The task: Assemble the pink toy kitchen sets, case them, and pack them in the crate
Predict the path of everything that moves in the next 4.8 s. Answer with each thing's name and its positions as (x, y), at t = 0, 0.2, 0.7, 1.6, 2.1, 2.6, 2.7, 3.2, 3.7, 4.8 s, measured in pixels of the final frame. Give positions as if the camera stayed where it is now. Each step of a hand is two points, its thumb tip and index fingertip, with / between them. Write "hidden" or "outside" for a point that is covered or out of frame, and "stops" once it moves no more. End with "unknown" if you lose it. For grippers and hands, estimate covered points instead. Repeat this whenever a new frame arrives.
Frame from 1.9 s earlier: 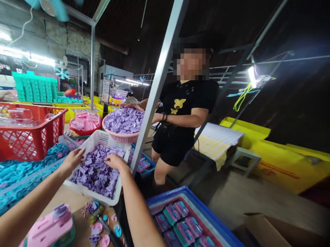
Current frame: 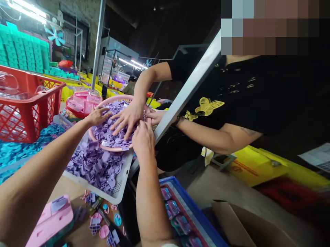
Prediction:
handful of purple plastic parts: hidden hidden hidden (115, 117) (128, 122) (126, 127) (121, 128) (106, 129) (104, 159) hidden
left hand: (111, 112)/(110, 110) (107, 122)/(107, 125) (98, 113)/(98, 116) (103, 122)/(104, 118) (124, 124)/(121, 113) (118, 131)/(115, 125) (115, 135)/(112, 128) (106, 134)/(104, 122) unknown
right hand: (141, 127)/(139, 121) (133, 133)/(132, 131) (139, 119)/(140, 117) (121, 111)/(125, 112) unknown

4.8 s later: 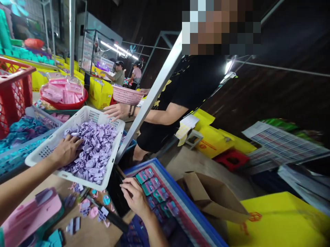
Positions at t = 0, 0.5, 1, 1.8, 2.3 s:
right hand: (125, 188)/(119, 186) (181, 216)/(177, 212) outside (97, 223)/(91, 218) outside

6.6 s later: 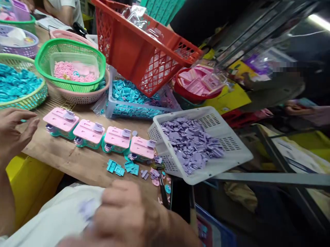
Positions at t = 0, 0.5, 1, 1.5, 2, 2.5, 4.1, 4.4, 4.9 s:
teal plastic toy part: (134, 169) (134, 169) (134, 167) (147, 171) (154, 168) (155, 141) (144, 139) stops
right hand: (85, 244)/(73, 241) (201, 146)/(200, 139) (132, 176)/(134, 163) (145, 178)/(149, 171) (156, 171)/(155, 156) (157, 145)/(153, 140) (143, 141)/(144, 137) (141, 151)/(140, 147) (130, 172)/(127, 162)

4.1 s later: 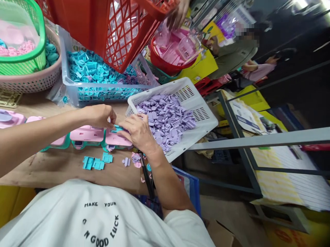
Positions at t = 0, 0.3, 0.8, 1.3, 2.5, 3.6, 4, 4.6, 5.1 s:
teal plastic toy part: (107, 158) (107, 158) (102, 163) (70, 113) (133, 70) (83, 124) (82, 125) (82, 125) (82, 132)
left hand: (114, 128)/(111, 125) (112, 128)/(111, 122) (100, 163)/(100, 160) (72, 110)/(72, 108) (139, 61)/(138, 66) (83, 128)/(78, 125) (82, 130)/(76, 126) (80, 130)/(74, 128) (79, 139)/(74, 132)
right hand: (116, 131)/(117, 126) (115, 144)/(114, 139) (103, 172)/(97, 163) (114, 88)/(106, 80) (138, 65)/(138, 67) (85, 128)/(89, 127) (83, 128)/(89, 126) (81, 132)/(84, 125) (85, 133)/(86, 130)

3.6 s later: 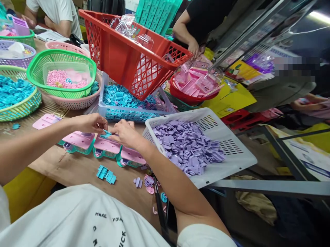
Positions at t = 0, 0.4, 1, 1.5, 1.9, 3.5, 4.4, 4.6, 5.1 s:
teal plastic toy part: (102, 172) (102, 172) (102, 172) (102, 172) (102, 172) (78, 129) stops
teal plastic toy part: (111, 178) (111, 178) (111, 178) (111, 178) (111, 178) (111, 178) (117, 165) (113, 168) (77, 169)
left hand: (107, 136)/(104, 134) (107, 137)/(102, 134) (105, 137)/(100, 135) (103, 143)/(99, 138) (102, 136)/(105, 129) (75, 126)/(77, 127) unknown
right hand: (108, 137)/(111, 137) (107, 136)/(111, 136) (104, 139)/(107, 135) (107, 141)/(108, 139) (106, 143)/(107, 139) (80, 131)/(80, 126) (108, 170)/(111, 162) (109, 171)/(112, 164) (79, 173)/(79, 161)

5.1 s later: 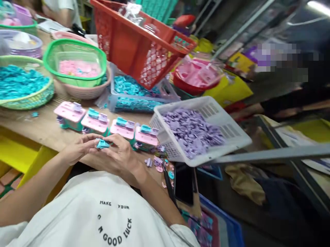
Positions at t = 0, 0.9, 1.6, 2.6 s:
teal plastic toy part: (102, 144) (61, 101) (65, 104) (65, 107)
left hand: (102, 141)/(104, 139) (63, 105)/(66, 101) (63, 102)/(66, 106) (60, 100)/(58, 101)
right hand: (102, 149)/(101, 140) (64, 104)/(64, 100) (66, 106)/(67, 105) (78, 78)/(78, 79)

